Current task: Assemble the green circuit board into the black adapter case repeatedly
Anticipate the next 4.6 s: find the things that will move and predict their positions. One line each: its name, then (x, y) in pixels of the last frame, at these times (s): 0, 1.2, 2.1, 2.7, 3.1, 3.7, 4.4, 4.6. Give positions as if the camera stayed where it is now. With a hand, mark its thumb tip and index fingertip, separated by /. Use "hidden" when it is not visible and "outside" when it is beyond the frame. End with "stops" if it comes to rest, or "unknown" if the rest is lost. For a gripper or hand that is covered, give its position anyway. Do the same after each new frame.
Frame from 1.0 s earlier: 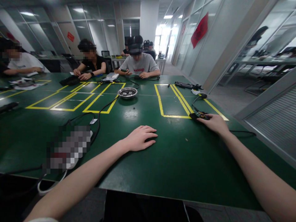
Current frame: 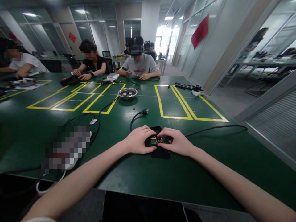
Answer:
green circuit board with power cord: (157, 141) (154, 134) (156, 140) (156, 138) stops
black adapter case bottom half: (160, 154) (160, 154) (156, 143) (156, 140) stops
left hand: (155, 148)/(157, 138) (149, 132)/(148, 134) (146, 139)/(147, 139) (146, 137)/(147, 139) (145, 139)/(146, 140) (146, 129)/(148, 127) stops
right hand: (158, 144)/(157, 140) (160, 136)/(157, 130) (167, 141)/(165, 142) (166, 141)/(170, 144) (165, 139)/(165, 142) (161, 131)/(161, 129) (163, 131)/(164, 131) (162, 131)/(164, 131)

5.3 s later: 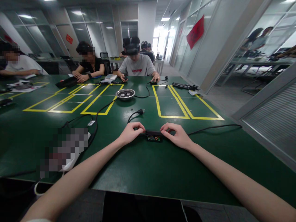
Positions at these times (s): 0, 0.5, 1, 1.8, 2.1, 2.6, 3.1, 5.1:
left hand: (143, 131)/(145, 133) (150, 137)/(149, 134) (155, 144)/(146, 140) (154, 141)/(151, 136) (150, 142)/(151, 136) (155, 142)/(154, 129) (156, 141)/(154, 133) (152, 143)/(154, 139)
right hand: (161, 132)/(163, 136) (157, 139)/(159, 136) (156, 146)/(155, 137) (156, 138)/(154, 137) (158, 140)/(152, 135) (153, 136)/(151, 133) (156, 136)/(154, 133) unknown

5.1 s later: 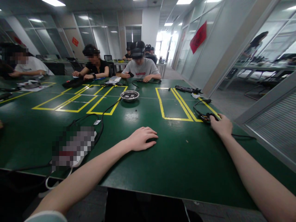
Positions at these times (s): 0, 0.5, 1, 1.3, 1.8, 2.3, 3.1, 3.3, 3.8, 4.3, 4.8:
green circuit board with power cord: hidden (214, 116) (185, 129) (162, 139) (157, 135) (156, 138) stops
black adapter case bottom half: hidden (207, 121) (185, 132) (162, 144) stops
black adapter case top half: hidden (201, 117) (185, 122) (174, 125) (153, 131) (156, 131) (156, 131) (156, 131) (156, 129) stops
left hand: (155, 144)/(158, 140) (155, 144)/(157, 141) (155, 144)/(158, 141) (157, 146)/(159, 136) (152, 147)/(158, 132) (152, 144)/(156, 136) (152, 144)/(155, 136) (153, 144)/(155, 136) (153, 142)/(156, 138) (150, 137)/(150, 136) (149, 138)/(148, 139)

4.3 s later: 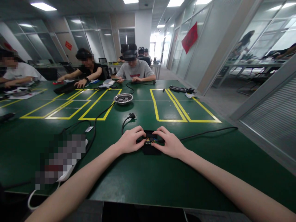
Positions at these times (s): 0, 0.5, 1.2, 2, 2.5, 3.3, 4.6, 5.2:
black adapter case top half: (149, 133) (149, 133) (149, 133) (149, 133) (150, 131) (151, 136) (151, 141) (147, 141)
left hand: (145, 141)/(145, 140) (143, 142)/(143, 144) (142, 146)/(138, 149) (144, 145)/(141, 147) (144, 145)/(147, 135) (144, 141)/(146, 133) (149, 149)/(149, 142) (151, 142)/(147, 145)
right hand: (152, 144)/(152, 137) (161, 142)/(160, 143) (160, 147)/(163, 151) (157, 140)/(157, 141) (157, 139)/(151, 135) (157, 142)/(150, 133) (153, 147)/(151, 142) (153, 149)/(149, 147)

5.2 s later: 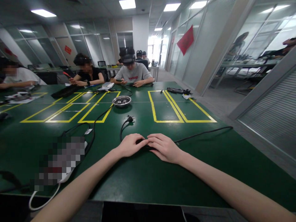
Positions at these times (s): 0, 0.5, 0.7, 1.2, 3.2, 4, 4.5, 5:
green circuit board with power cord: hidden hidden hidden hidden (198, 118) (181, 127) (167, 133) (155, 141)
black adapter case bottom half: (149, 151) (149, 151) (149, 151) (149, 151) (149, 151) (156, 142) (161, 137) (155, 154)
black adapter case top half: (145, 142) (149, 143) (150, 142) (150, 143) (200, 114) (178, 122) (159, 129) (150, 135)
left hand: (148, 143)/(145, 146) (149, 150)/(143, 144) (148, 147)/(144, 143) (148, 146)/(145, 145) (146, 148)/(149, 145) (146, 149)/(149, 146) (147, 149)/(151, 140) (149, 154)/(151, 136)
right hand: (150, 150)/(146, 148) (151, 149)/(149, 143) (151, 146)/(151, 143) (150, 150)/(145, 142) (203, 114)/(200, 116) unknown

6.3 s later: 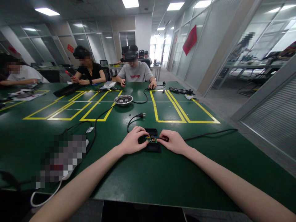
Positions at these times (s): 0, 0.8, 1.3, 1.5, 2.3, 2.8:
black adapter case bottom half: (152, 149) (152, 149) (152, 149) (152, 149) (152, 145) (152, 142)
left hand: (147, 143)/(149, 137) (141, 139)/(143, 139) (142, 144)/(143, 144) (142, 145)/(143, 144) (144, 143)/(143, 146) (143, 139)/(143, 143)
right hand: (157, 140)/(162, 142) (160, 141)/(159, 144) (161, 142)/(158, 144) (160, 143)/(158, 145) (162, 147)/(162, 147) (160, 141)/(160, 143)

